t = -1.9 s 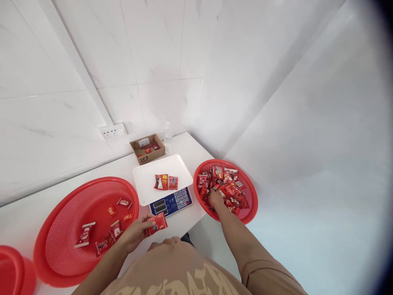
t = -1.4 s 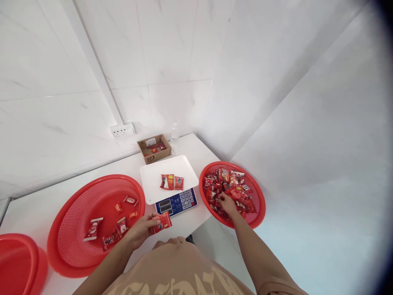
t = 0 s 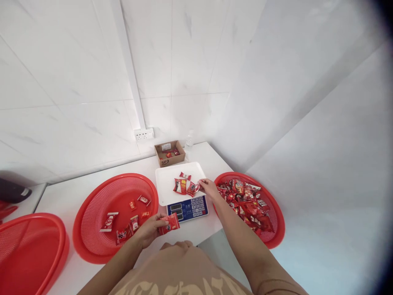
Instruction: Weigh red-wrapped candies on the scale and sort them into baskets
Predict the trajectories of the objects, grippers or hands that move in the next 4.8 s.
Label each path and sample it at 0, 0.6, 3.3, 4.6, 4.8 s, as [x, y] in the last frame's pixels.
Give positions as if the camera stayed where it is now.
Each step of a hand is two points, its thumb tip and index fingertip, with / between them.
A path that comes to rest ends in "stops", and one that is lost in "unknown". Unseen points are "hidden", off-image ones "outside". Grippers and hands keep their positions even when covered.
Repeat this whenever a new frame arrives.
large red mesh basket: [31, 254] [31, 254] hidden [114, 217] [114, 217]
right hand: [197, 181]/[199, 182] [199, 183]/[200, 185] [229, 219]/[224, 215] stops

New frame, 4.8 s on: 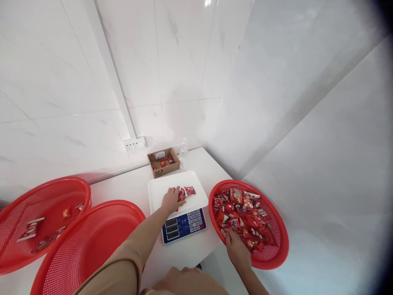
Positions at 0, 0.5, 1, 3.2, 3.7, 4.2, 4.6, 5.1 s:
bunch of red and yellow candy packets: [181, 195] [154, 201] [132, 235] [115, 225] stops
flat red candy packet: hidden hidden hidden hidden [235, 221] [189, 200] [168, 202] [168, 202]
puffy red and yellow candy packet: hidden hidden hidden hidden [239, 223] [196, 197] [183, 197] [184, 200]
small dark red candy: hidden hidden hidden hidden hidden [194, 235] [181, 228] [180, 225]
left hand: [185, 200]/[181, 188] [157, 205]/[156, 199] [137, 232]/[138, 214] [148, 230]/[145, 215] [148, 229]/[146, 214] [147, 231]/[145, 215] [140, 234]/[137, 218] [141, 235]/[139, 219]

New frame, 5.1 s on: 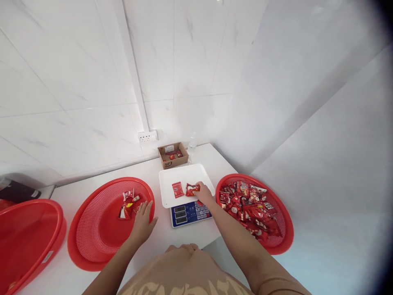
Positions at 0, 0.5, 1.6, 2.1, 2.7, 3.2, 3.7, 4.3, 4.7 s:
small red and white candy: hidden hidden hidden hidden hidden hidden [226, 191] [199, 190] [200, 191]
right hand: [195, 192]/[195, 186] [198, 180]/[200, 178] [225, 213]/[227, 208] [222, 212]/[223, 209] [220, 209]/[220, 205] [223, 205]/[222, 203] [222, 191]/[223, 188] [201, 188]/[201, 183] [204, 194]/[205, 186]

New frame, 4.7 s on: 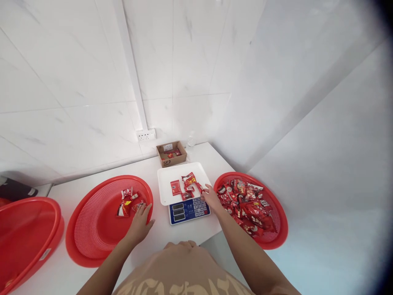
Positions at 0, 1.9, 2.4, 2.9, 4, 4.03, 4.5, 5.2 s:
red plastic basket with label: [26, 241] [26, 241] [73, 220] [103, 207] [120, 202] stops
large red mesh basket: [109, 220] hidden [79, 220] stops
flat red candy packet: [176, 188] [176, 188] [176, 188] [176, 188] [176, 187] [175, 187] [166, 183] [126, 210]
small dark red candy: [187, 195] [187, 195] [187, 195] [187, 195] [185, 197] [184, 197] [170, 188] [136, 195]
right hand: [202, 191]/[203, 184] [217, 214]/[218, 207] [218, 213]/[218, 207] [218, 214]/[219, 207] [218, 213]/[219, 207] [218, 213]/[219, 207] [217, 213]/[219, 207] [191, 194]/[192, 185]

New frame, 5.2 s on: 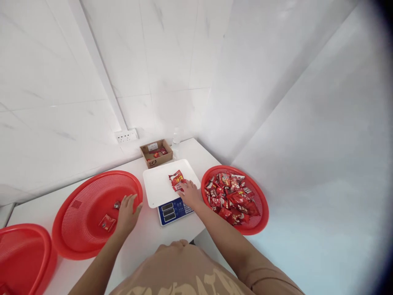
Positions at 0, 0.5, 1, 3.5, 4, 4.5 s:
puffy red and yellow candy packet: [177, 179] [177, 179] [171, 178] [118, 221] stops
small red and white candy: [179, 187] [177, 185] [124, 198] stops
handful of small red candies: hidden hidden hidden [223, 196] [184, 179] [180, 181]
left hand: [140, 203]/[136, 196] [139, 219]/[139, 206] [139, 222]/[141, 208] [139, 216]/[140, 204] stops
right hand: [180, 193]/[181, 183] [176, 188]/[174, 184] [167, 186]/[166, 175] [219, 196]/[221, 191] [183, 180]/[186, 177] unknown

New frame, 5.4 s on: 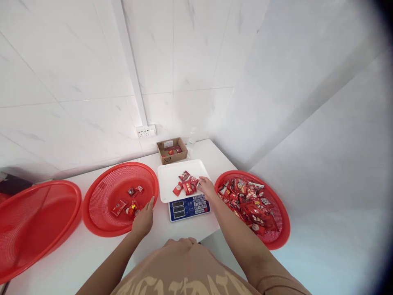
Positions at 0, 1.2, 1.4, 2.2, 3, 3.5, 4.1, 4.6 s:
long red candy packet: hidden hidden hidden hidden hidden [227, 204] [234, 197] [196, 184]
right hand: [199, 180]/[197, 177] [228, 194]/[233, 190] [241, 200]/[245, 195] [230, 212]/[231, 212] [229, 205]/[229, 203] [228, 204]/[228, 203] [241, 203]/[239, 200] [199, 189]/[200, 185]

